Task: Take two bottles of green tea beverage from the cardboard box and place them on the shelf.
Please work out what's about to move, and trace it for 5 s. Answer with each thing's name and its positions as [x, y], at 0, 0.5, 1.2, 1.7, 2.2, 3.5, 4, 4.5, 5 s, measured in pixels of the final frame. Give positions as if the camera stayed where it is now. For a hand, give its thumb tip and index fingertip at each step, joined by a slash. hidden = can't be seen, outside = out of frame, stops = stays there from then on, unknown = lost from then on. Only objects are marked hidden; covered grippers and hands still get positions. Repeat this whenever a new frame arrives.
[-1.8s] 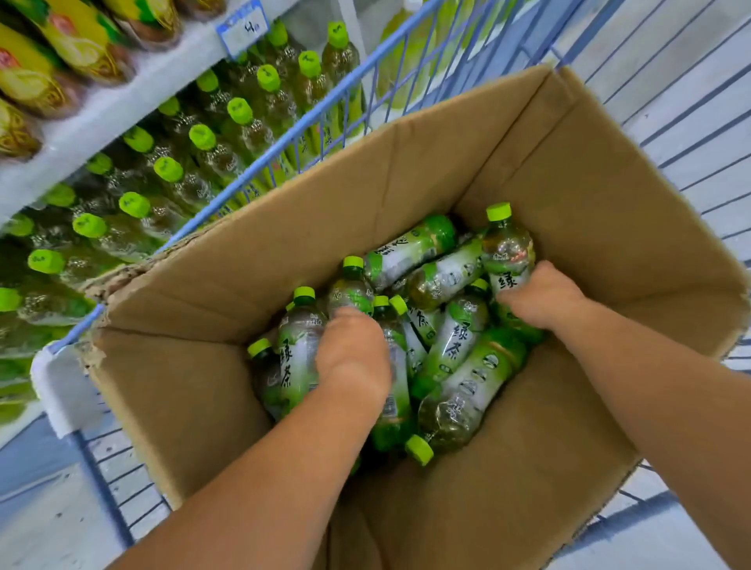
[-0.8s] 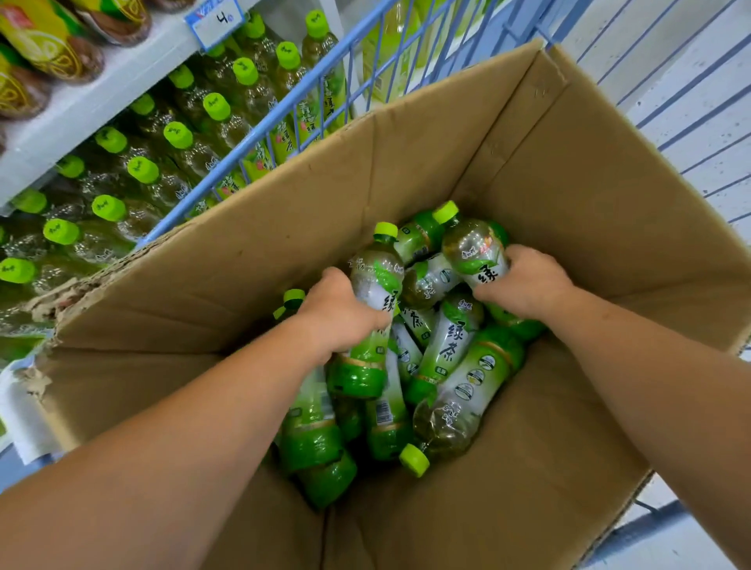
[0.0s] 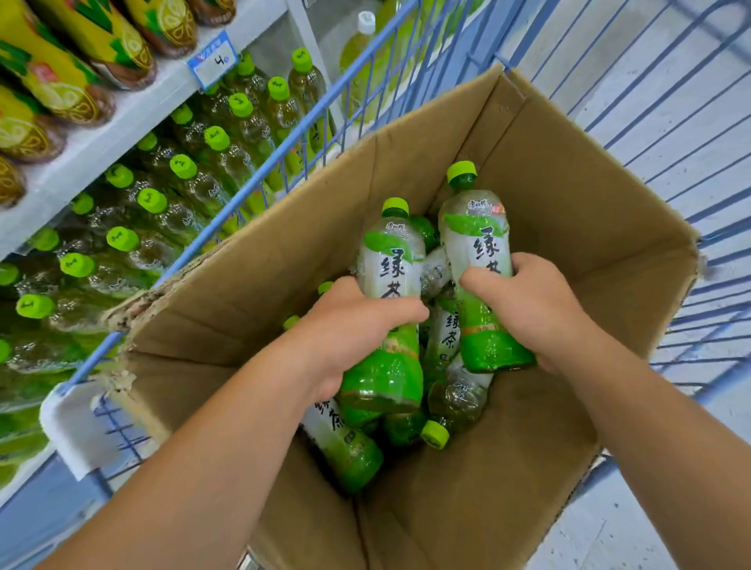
green tea bottle: [390, 303] [39, 392] hidden hidden hidden outside outside outside outside
green tea bottle: [481, 270] [482, 319] hidden hidden hidden outside outside outside outside
left hand: [429, 322]/[405, 309] [278, 380]/[249, 294] unknown
right hand: [463, 278]/[473, 289] [439, 347]/[461, 328] unknown

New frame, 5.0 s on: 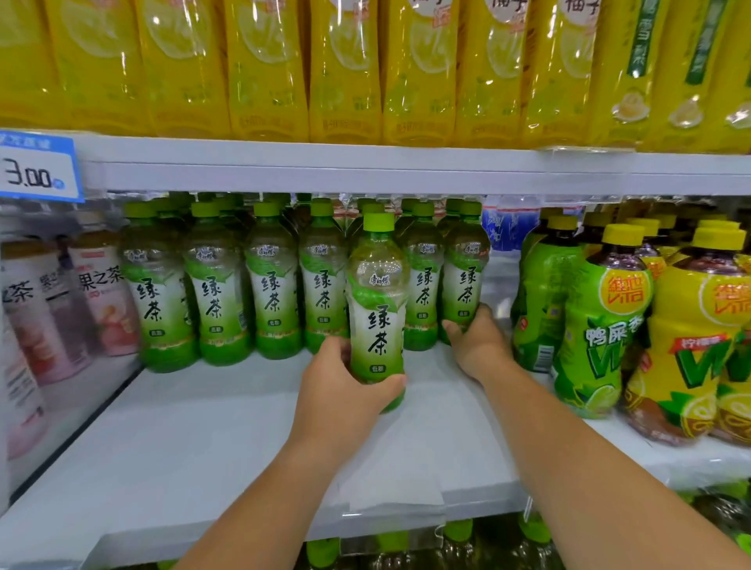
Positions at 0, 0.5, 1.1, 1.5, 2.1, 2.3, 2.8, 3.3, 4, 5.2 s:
green tea bottle: [377, 309] [377, 312] [153, 320] [137, 305] [134, 299] [136, 299] [123, 302] [131, 316] stops
left hand: [404, 379]/[369, 353] [402, 383]/[371, 356] [171, 398]/[169, 376] [157, 381]/[151, 358] [145, 380]/[134, 341] [148, 381]/[138, 344] [146, 379]/[134, 350] [139, 401]/[147, 387] unknown
right hand: [445, 321]/[467, 317] [363, 360]/[366, 339] [137, 377]/[152, 367] [126, 356]/[133, 348] [127, 363]/[144, 348] [132, 361]/[146, 352] [152, 364]/[164, 356] [250, 403]/[263, 391] unknown

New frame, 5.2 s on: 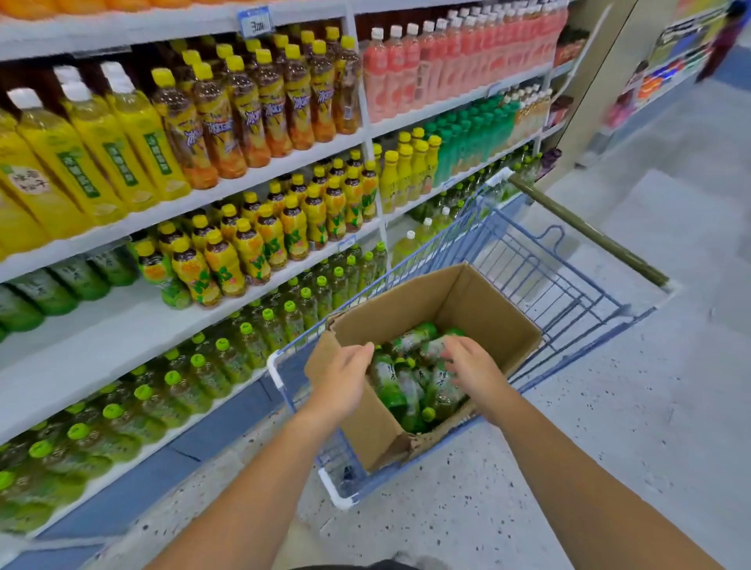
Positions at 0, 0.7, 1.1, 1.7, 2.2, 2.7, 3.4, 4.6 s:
green tea bottle: hidden [385, 389] [385, 389] [383, 386] [402, 379] [405, 327] [154, 350] outside
green tea bottle: [437, 346] [437, 346] [437, 346] [433, 351] [446, 340] [443, 311] [223, 317] outside
left hand: [369, 339]/[371, 347] [393, 338]/[378, 347] [402, 364]/[383, 360] [398, 381]/[363, 370] [412, 366]/[382, 368] [417, 324]/[396, 316] [185, 345]/[140, 330] outside
right hand: [445, 336]/[442, 340] [452, 349]/[462, 349] [448, 348]/[454, 341] [449, 352]/[436, 337] [447, 348]/[450, 351] [442, 320]/[436, 320] [219, 342]/[231, 320] outside/[2, 359]

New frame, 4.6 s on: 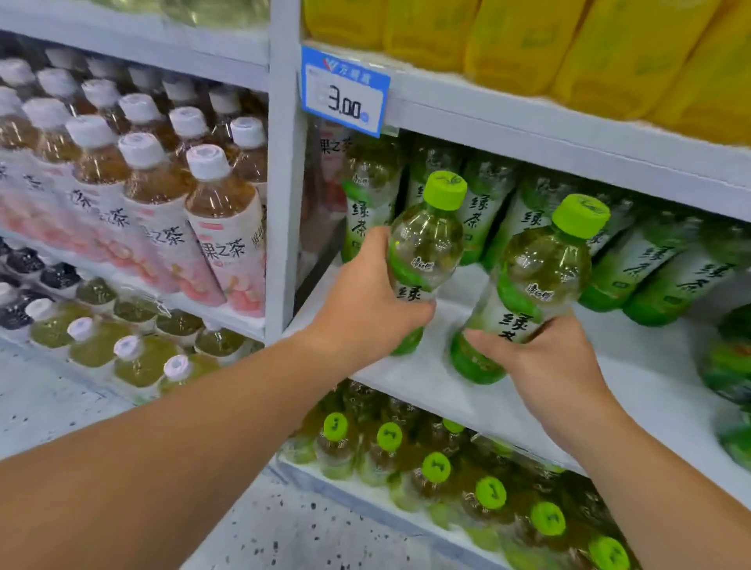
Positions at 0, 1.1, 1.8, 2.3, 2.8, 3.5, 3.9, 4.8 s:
green tea bottle: [417, 264] [426, 217] [421, 212] [423, 209] [418, 236] stops
green tea bottle: [522, 294] [486, 237] [481, 230] [480, 226] [471, 245] stops
left hand: [435, 304]/[414, 244] [419, 283]/[395, 269] [410, 279]/[382, 263] [411, 276]/[389, 270] [423, 289]/[399, 266] [407, 445]/[395, 413] unknown
right hand: [461, 334]/[490, 305] [452, 303]/[468, 279] [452, 289]/[470, 272] [452, 286]/[475, 271] [462, 285]/[476, 275] [626, 545]/[605, 519] unknown

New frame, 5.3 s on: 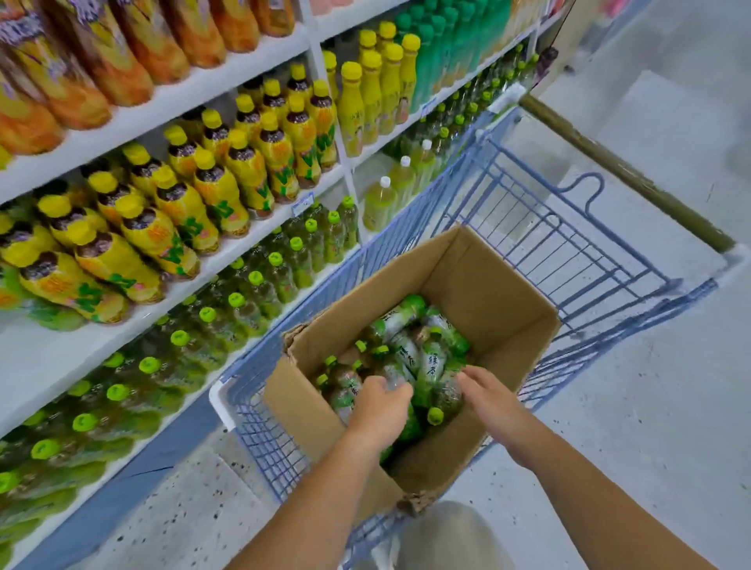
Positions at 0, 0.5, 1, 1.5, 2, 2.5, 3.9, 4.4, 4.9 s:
green tea bottle: hidden [396, 378] [394, 384] [395, 380] [391, 369] [326, 414] outside outside outside
green tea bottle: [429, 367] [429, 367] [427, 368] [419, 344] [450, 329] [415, 360] outside outside outside
left hand: [406, 378]/[384, 375] [409, 380]/[379, 381] [410, 389]/[386, 389] [406, 372]/[393, 371] [417, 362]/[391, 359] [342, 392]/[329, 388] outside outside outside
right hand: [454, 369]/[458, 366] [434, 342]/[448, 346] [415, 359]/[438, 349] [412, 340]/[415, 325] [430, 320]/[430, 310] [366, 343]/[374, 319] outside outside outside

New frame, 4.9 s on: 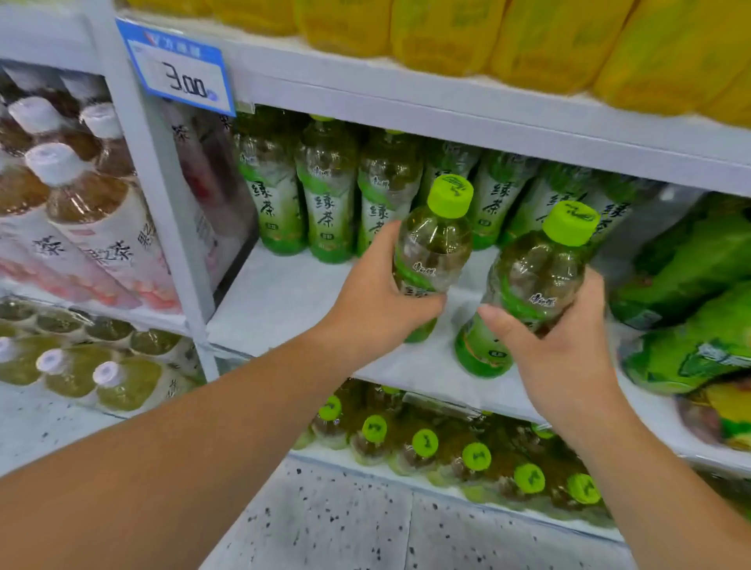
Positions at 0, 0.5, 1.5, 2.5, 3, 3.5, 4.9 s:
green tea bottle: [426, 259] [430, 256] [446, 206] [448, 204] [440, 226] stops
green tea bottle: [524, 294] [531, 297] [514, 224] [512, 219] [501, 235] stops
left hand: [444, 298]/[431, 230] [418, 335]/[403, 287] [430, 277]/[407, 273] [425, 276]/[409, 282] [425, 316]/[400, 285] [409, 446]/[395, 387] unknown
right hand: [479, 311]/[541, 265] [479, 352]/[504, 319] [472, 287]/[496, 261] [471, 285]/[491, 263] [494, 323]/[500, 309] [577, 504]/[576, 473] unknown

